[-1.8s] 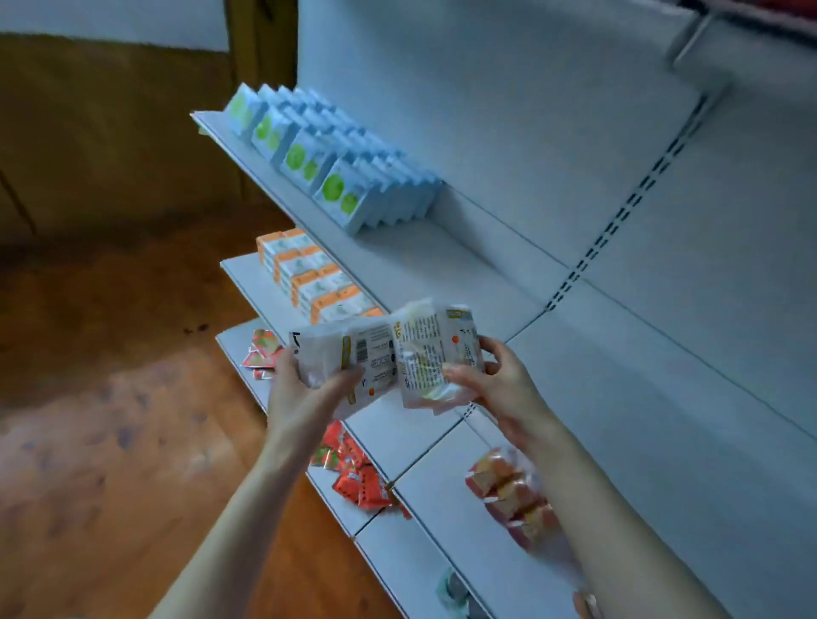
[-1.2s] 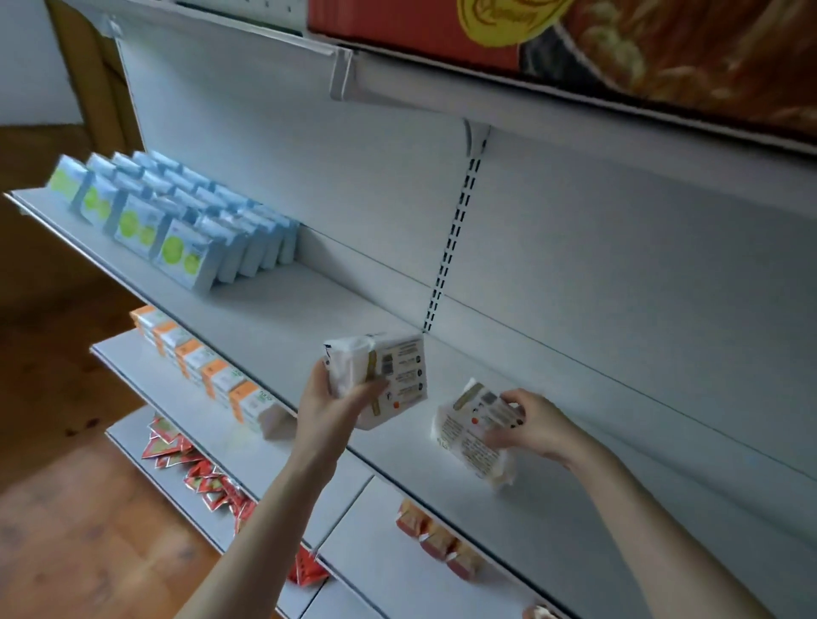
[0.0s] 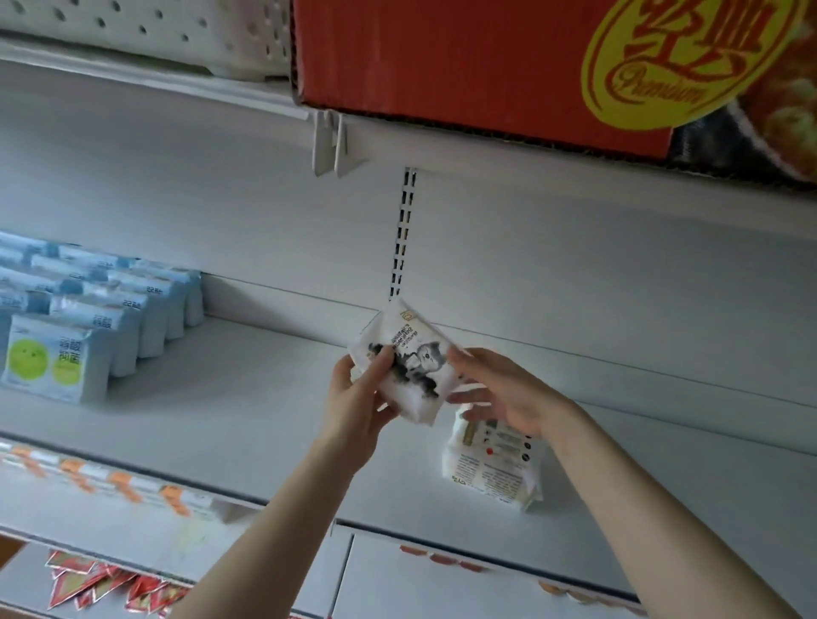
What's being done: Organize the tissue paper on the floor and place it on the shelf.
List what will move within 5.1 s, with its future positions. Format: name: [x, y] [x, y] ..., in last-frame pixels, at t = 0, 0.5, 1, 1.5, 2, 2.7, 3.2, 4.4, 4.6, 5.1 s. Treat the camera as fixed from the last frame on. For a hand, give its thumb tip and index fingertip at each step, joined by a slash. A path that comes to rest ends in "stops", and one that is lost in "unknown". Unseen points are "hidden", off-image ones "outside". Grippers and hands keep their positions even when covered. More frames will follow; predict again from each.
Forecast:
white tissue pack with cat print: [408, 361] [441, 360] stops
white tissue pack with cat print: [493, 459] [493, 459] [493, 459] [501, 453] [496, 438] [513, 439] [520, 432] [503, 377] stops
left hand: [394, 353]/[385, 350] [385, 368]/[397, 361] [418, 365]/[414, 360] [482, 423]/[486, 432] [486, 426]/[464, 406] [485, 401]/[456, 395] [515, 458]/[493, 393] [437, 382]/[410, 352] [430, 395]/[398, 372] outside
right hand: [439, 352]/[437, 362] [454, 370]/[463, 336] [455, 378]/[467, 335] [531, 431]/[523, 454] [524, 465]/[503, 484] [515, 405]/[519, 389] [542, 438]/[547, 381] [512, 395]/[524, 372] [486, 375]/[497, 347] outside

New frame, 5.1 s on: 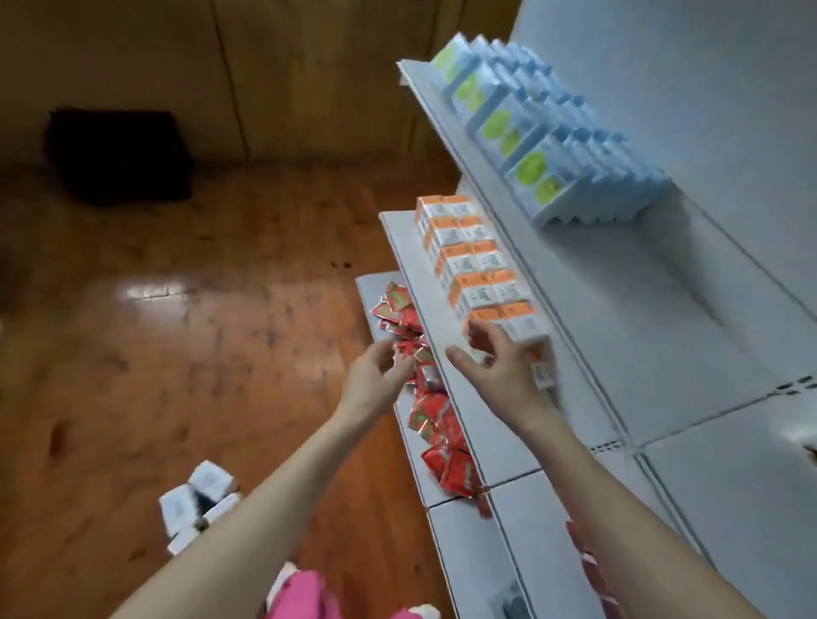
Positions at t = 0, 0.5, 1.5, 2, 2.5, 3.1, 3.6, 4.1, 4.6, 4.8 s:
white tissue pack with cat print: [222, 508] [222, 508] [217, 519] [226, 514] [219, 462] [276, 377] [574, 421] outside outside outside
white tissue pack with cat print: hidden [225, 544] [225, 544] [236, 546] [181, 512] [188, 394] [446, 398] outside outside outside
left hand: [417, 358]/[402, 344] [99, 478]/[99, 484] [202, 539]/[211, 564] [218, 546]/[221, 560] [169, 522]/[166, 536] [162, 409]/[149, 410] [421, 417]/[404, 401] outside outside outside
right hand: [447, 352]/[461, 326] [178, 442]/[200, 417] [201, 515]/[233, 499] [226, 507]/[236, 503] [223, 459]/[230, 452] [286, 386]/[302, 362] [596, 443]/[628, 419] outside outside outside

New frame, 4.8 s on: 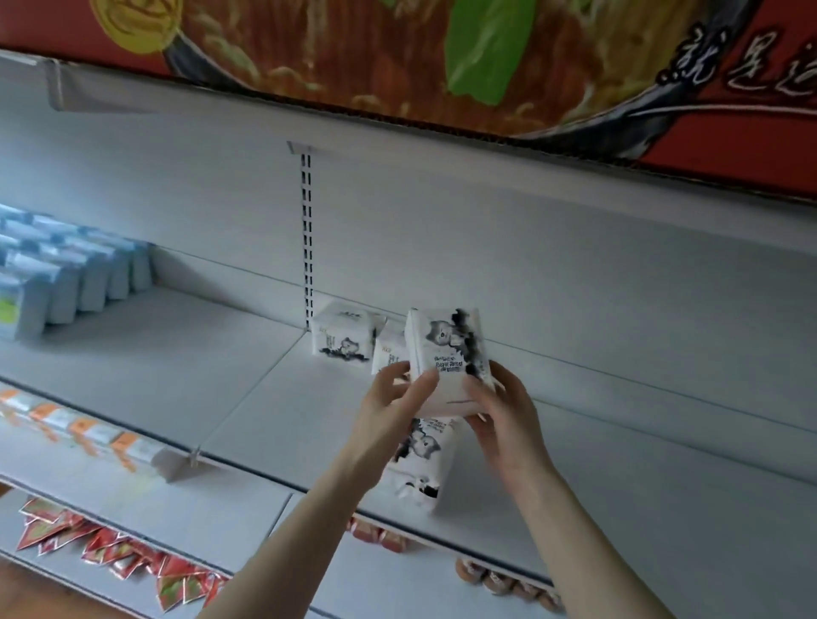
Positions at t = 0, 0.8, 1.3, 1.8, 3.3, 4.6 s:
white tissue pack with cat print: [449, 360] [498, 367] [475, 373] stops
white tissue pack with cat print: [419, 462] [419, 462] [418, 454] [422, 449] [315, 363] [296, 383]
left hand: [436, 369]/[420, 365] [413, 390]/[400, 371] [424, 424]/[396, 426] [405, 406]/[394, 419] [289, 367]/[286, 376] outside
right hand: [462, 378]/[466, 360] [496, 383]/[520, 360] [474, 397]/[495, 375] [492, 389]/[501, 393] [330, 386]/[347, 358] outside

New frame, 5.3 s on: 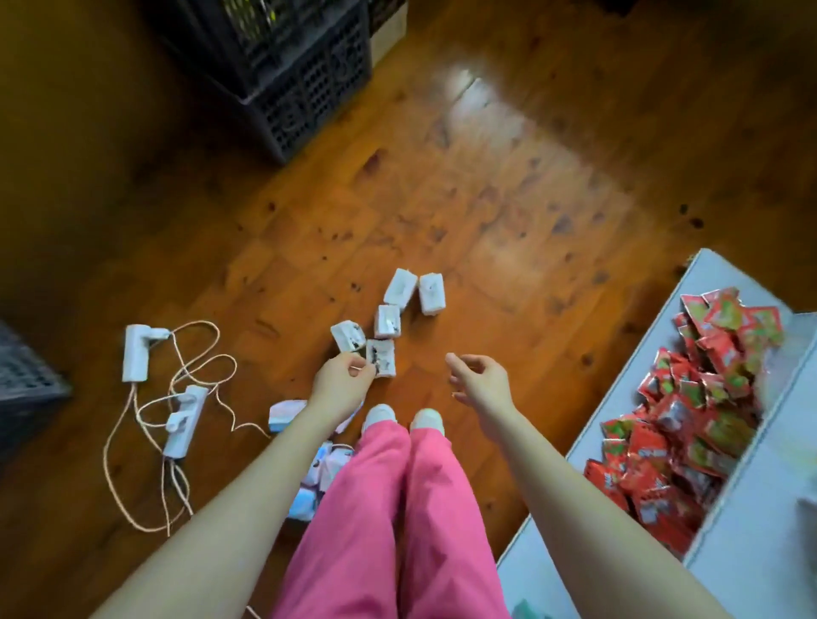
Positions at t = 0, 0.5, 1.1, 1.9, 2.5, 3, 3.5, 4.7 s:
white tissue pack with cat print: [380, 357] [380, 357] [378, 359] [456, 344] [805, 459] hidden hidden hidden
white tissue pack with cat print: [349, 368] [349, 368] [357, 366] [388, 342] [640, 376] hidden hidden outside
left hand: [371, 367]/[368, 366] [353, 375]/[340, 365] [360, 372]/[342, 348] [381, 338]/[367, 332] [657, 364]/[607, 319] unknown
right hand: [447, 354]/[454, 358] [390, 363]/[402, 363] [375, 362]/[381, 361] [452, 350]/[458, 349] [808, 487]/[800, 459] unknown

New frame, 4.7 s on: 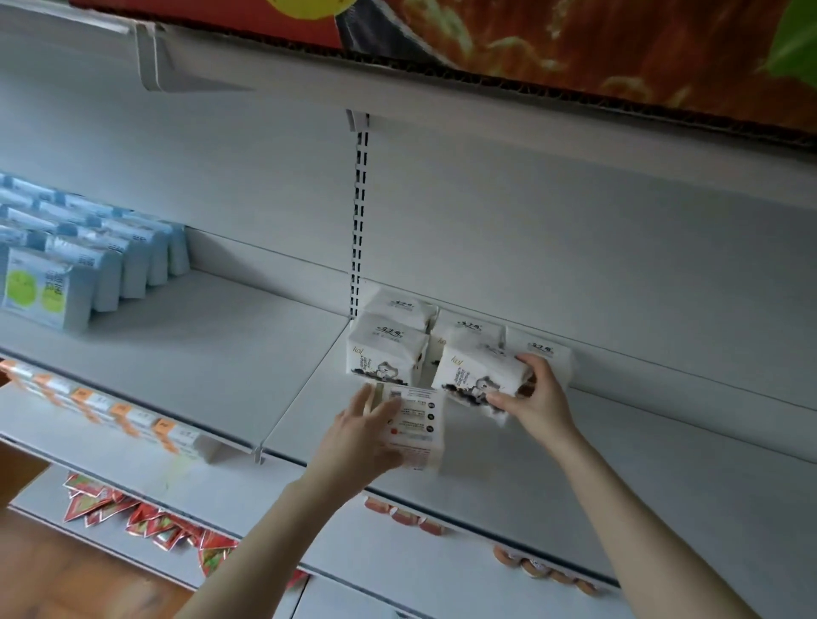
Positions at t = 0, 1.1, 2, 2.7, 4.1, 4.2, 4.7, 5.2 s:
white tissue pack with cat print: [479, 376] [450, 366] stops
white tissue pack with cat print: [411, 428] [407, 424] [498, 451] [524, 401] hidden hidden hidden hidden
left hand: [405, 453]/[402, 388] [367, 426]/[367, 432] [497, 423]/[475, 410] [486, 429]/[488, 423] outside outside outside outside
right hand: [487, 396]/[511, 357] [487, 392]/[520, 364] [546, 471]/[523, 418] [545, 427]/[563, 386] outside outside outside outside

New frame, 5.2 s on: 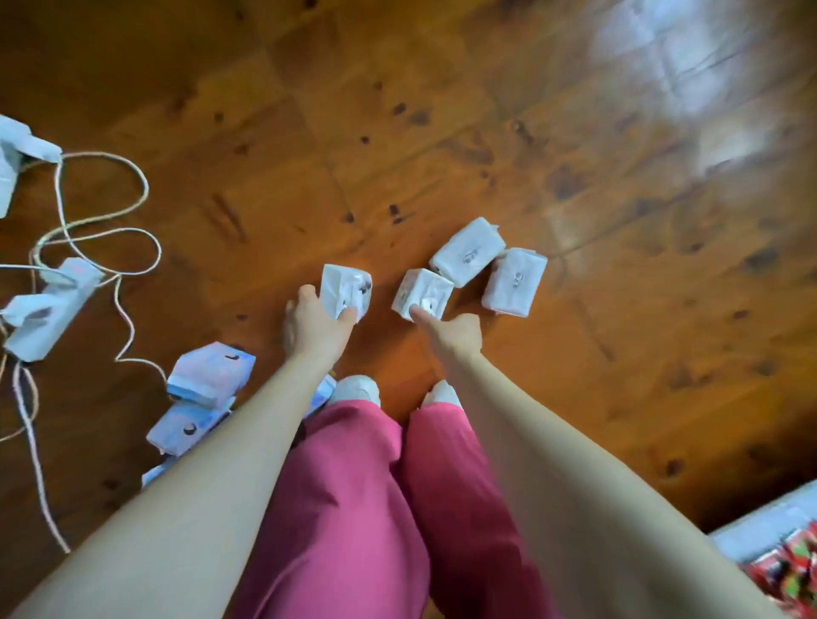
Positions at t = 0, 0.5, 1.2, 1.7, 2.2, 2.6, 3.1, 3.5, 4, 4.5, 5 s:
right hand: [406, 303]/[440, 327] [407, 303]/[440, 303] unknown

